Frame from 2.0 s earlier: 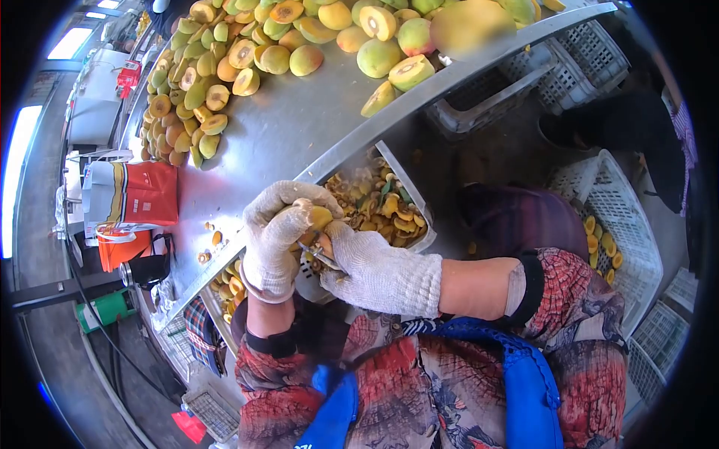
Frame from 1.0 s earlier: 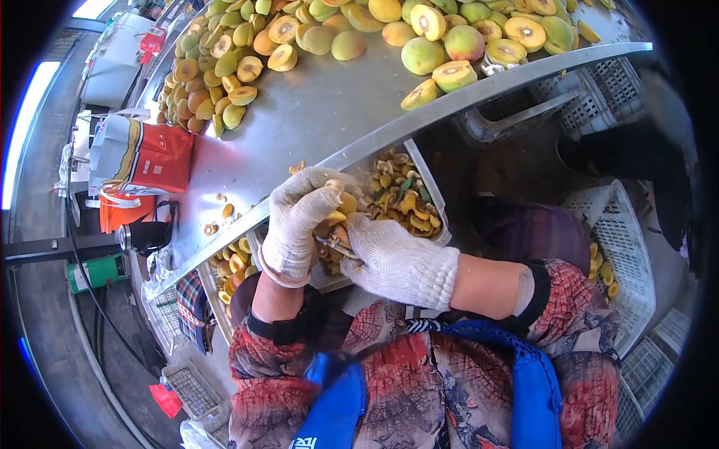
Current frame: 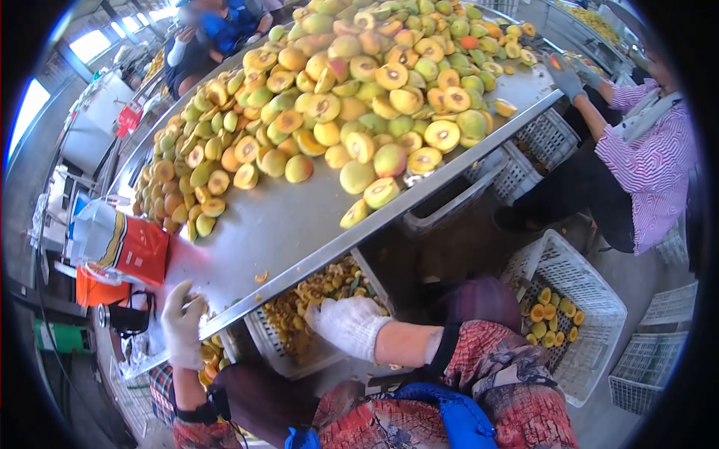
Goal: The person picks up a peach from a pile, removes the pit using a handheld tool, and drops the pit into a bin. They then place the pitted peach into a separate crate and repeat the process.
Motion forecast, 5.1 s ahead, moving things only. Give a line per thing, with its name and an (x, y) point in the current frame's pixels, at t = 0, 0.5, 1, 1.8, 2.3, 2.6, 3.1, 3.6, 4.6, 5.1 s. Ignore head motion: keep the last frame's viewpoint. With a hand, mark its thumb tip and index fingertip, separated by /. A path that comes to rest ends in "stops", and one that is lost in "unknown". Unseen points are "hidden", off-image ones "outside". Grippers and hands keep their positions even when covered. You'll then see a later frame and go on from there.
metal pitting tool with wooden handle: hidden hidden hidden (351, 257) (361, 255) (359, 263) (356, 274) (348, 274) (332, 280) (327, 277)
yellow-orange peach half: (359, 147) hidden hidden (315, 271) (324, 266) (307, 270) (272, 258) (272, 259) (281, 261) (280, 260)
left hand: (200, 299)/(191, 283) (360, 146)/(377, 133) unknown

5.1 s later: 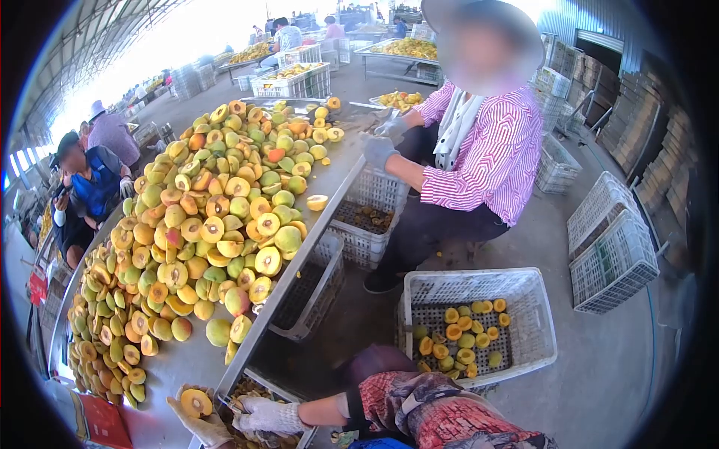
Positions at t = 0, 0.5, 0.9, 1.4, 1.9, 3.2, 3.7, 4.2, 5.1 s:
metal pitting tool with wooden handle: (233, 404) (230, 407) (230, 407) (231, 407) (225, 407) (218, 431) (230, 445) stops
yellow-orange peach half: (195, 403) (196, 403) (196, 403) (196, 404) (194, 404) (196, 428) (206, 438) (209, 434) (215, 436)
left hand: (169, 399)/(186, 385) (169, 401)/(187, 387) (169, 401)/(188, 387) (171, 402)/(188, 388) (167, 401)/(187, 387) (173, 428)/(186, 417) (184, 435)/(196, 425) (198, 431)/(203, 423) (206, 425)/(214, 422)
right hand: (235, 422)/(239, 421) (238, 432)/(238, 430) (238, 432)/(238, 432) (238, 431)/(243, 433) (233, 430)/(236, 431) (229, 442)/(216, 432) outside/(228, 444) outside outside

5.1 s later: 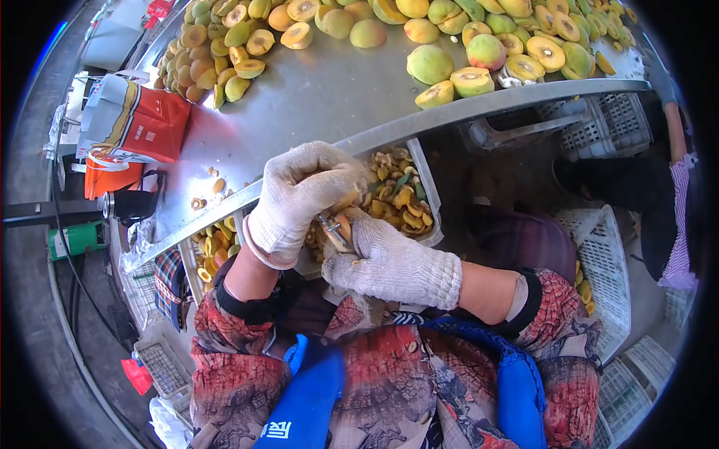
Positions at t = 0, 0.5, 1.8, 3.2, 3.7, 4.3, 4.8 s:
metal pitting tool with wooden handle: (337, 231) (333, 239) (298, 217) hidden (350, 185) (336, 193) (337, 217)
yellow-orange peach half: (340, 202) (331, 200) (275, 219) hidden hidden hidden hidden
large green-skinned peach half: (428, 64) (428, 64) (428, 64) (423, 63) (280, 124) (312, 179) (315, 200)
small yellow-green peach half: (435, 95) (435, 95) (435, 95) (429, 96) (418, 90) stops
peach pit with yellow flesh: hidden hidden hidden hidden (278, 122) (317, 176) (327, 200)
left hand: (346, 177)/(355, 176) (306, 171)/(341, 170) (255, 190)/(282, 199) (443, 68)/(427, 46) (220, 94)/(270, 87) (269, 163)/(296, 135) (298, 187)/(311, 156)
right hand: (325, 267)/(326, 247) (328, 282)/(328, 279) (320, 235)/(318, 224) (384, 242)/(381, 234) (343, 227)/(361, 192) (340, 218)/(325, 183) (338, 244)/(333, 210)

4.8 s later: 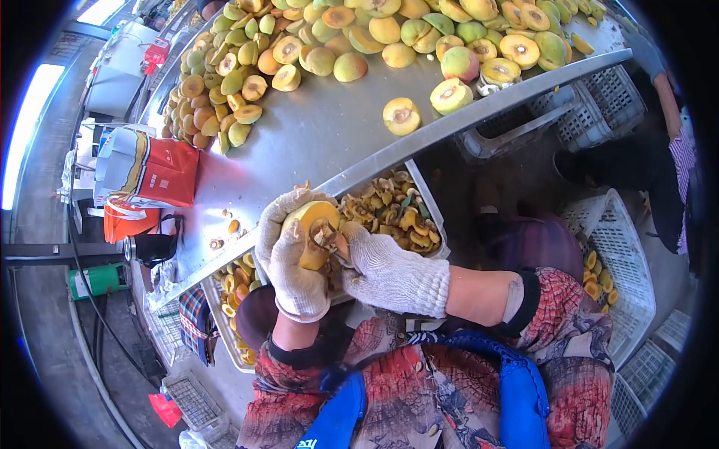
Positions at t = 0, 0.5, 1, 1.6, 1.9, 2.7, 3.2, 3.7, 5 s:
metal pitting tool with wooden handle: (337, 246) (331, 229) (355, 195) (339, 249) (344, 259) (348, 263) (349, 270) (348, 267) (352, 274)
large green-skinned peach half: (313, 233) (307, 230) (304, 226) (309, 250) (317, 258) (320, 250) (321, 247) (320, 244) (329, 247)
peach pit with yellow flesh: (321, 232) (313, 228) (314, 221) (319, 245) (325, 253) (329, 253) hidden hidden hidden
left hand: (293, 225)/(304, 196) (279, 206)/(298, 188) (265, 207)/(302, 181) (277, 218)/(315, 209) (289, 224)/(324, 218) (309, 228)/(330, 210) (325, 239)/(336, 215) (325, 236)/(332, 212) (345, 249)/(347, 218)
right hand: (341, 270)/(333, 240) (344, 247)/(334, 222) (324, 219)/(332, 205) (353, 268)/(344, 248) (352, 277)/(344, 255) (344, 291)/(348, 264) (347, 299)/(345, 270) (343, 295)/(343, 273) (344, 303)/(347, 278)

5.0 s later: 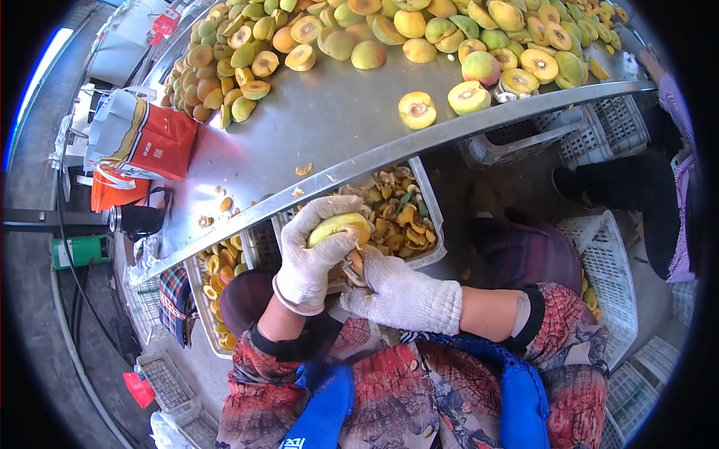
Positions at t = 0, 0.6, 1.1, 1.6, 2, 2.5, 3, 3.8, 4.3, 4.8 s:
metal pitting tool with wooden handle: (354, 265) (354, 273) (350, 235) (356, 203) (360, 243) (374, 218) hidden hidden hidden hidden
large green-skinned peach half: (340, 232) (344, 237) (342, 206) (314, 204) hidden hidden hidden hidden hidden hidden
peach pit with yellow flesh: hidden hidden (344, 211) (340, 194) (344, 242) hidden hidden hidden hidden hidden
left hand: (354, 237)/(357, 205) (364, 247)/(374, 222) (323, 186)/(343, 172) (269, 172)/(312, 165) (188, 243)/(187, 235) (361, 219)/(367, 205) (386, 217)/(396, 201) (370, 224)/(369, 218) (356, 244)/(353, 239) (389, 101)/(381, 75)
right hand: (344, 294)/(347, 269) (344, 313)/(346, 310) (352, 262)/(353, 236) (376, 218)/(378, 195) (368, 246)/(383, 234) (402, 228)/(401, 220) (426, 221)/(424, 218) (393, 224)/(393, 220) (393, 229)/(396, 222) (425, 216)/(428, 202)

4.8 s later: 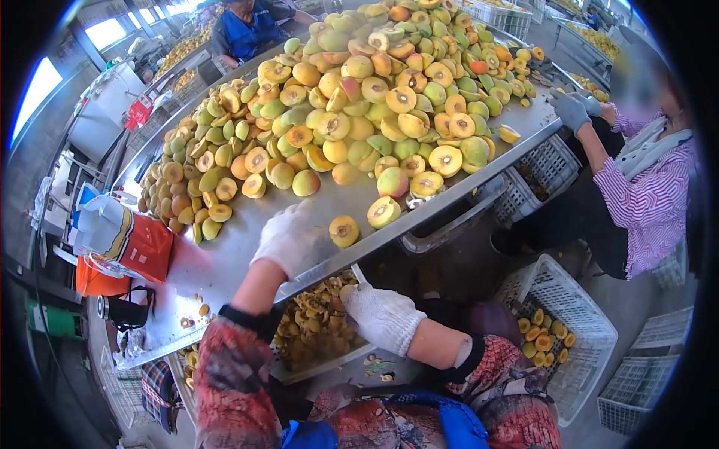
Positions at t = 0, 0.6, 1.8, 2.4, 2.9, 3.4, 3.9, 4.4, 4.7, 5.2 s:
metal pitting tool with wooden handle: hidden (334, 276) (311, 335) (308, 340) (303, 341) (296, 344) (297, 331) (301, 324) hidden hidden
small yellow-green peach half: (344, 231) (311, 257) (288, 327) (295, 322) (294, 321) (278, 328) (278, 317) hidden hidden hidden
left hand: (317, 232)/(310, 210) (303, 236)/(318, 234) (257, 307)/(293, 310) (291, 301)/(307, 313) (297, 297)/(308, 311) (264, 300)/(293, 317) (252, 288)/(277, 296) (202, 325)/(199, 327) (256, 278)/(246, 256) (392, 214)/(379, 203)
right hand: (351, 313)/(353, 303) (329, 302)/(335, 277) (312, 361)/(306, 333) (307, 366)/(306, 342) (298, 365)/(297, 353) (295, 375)/(294, 371) (306, 352)/(298, 331) (314, 334)/(304, 315) (328, 334)/(331, 327) (346, 340)/(344, 330)

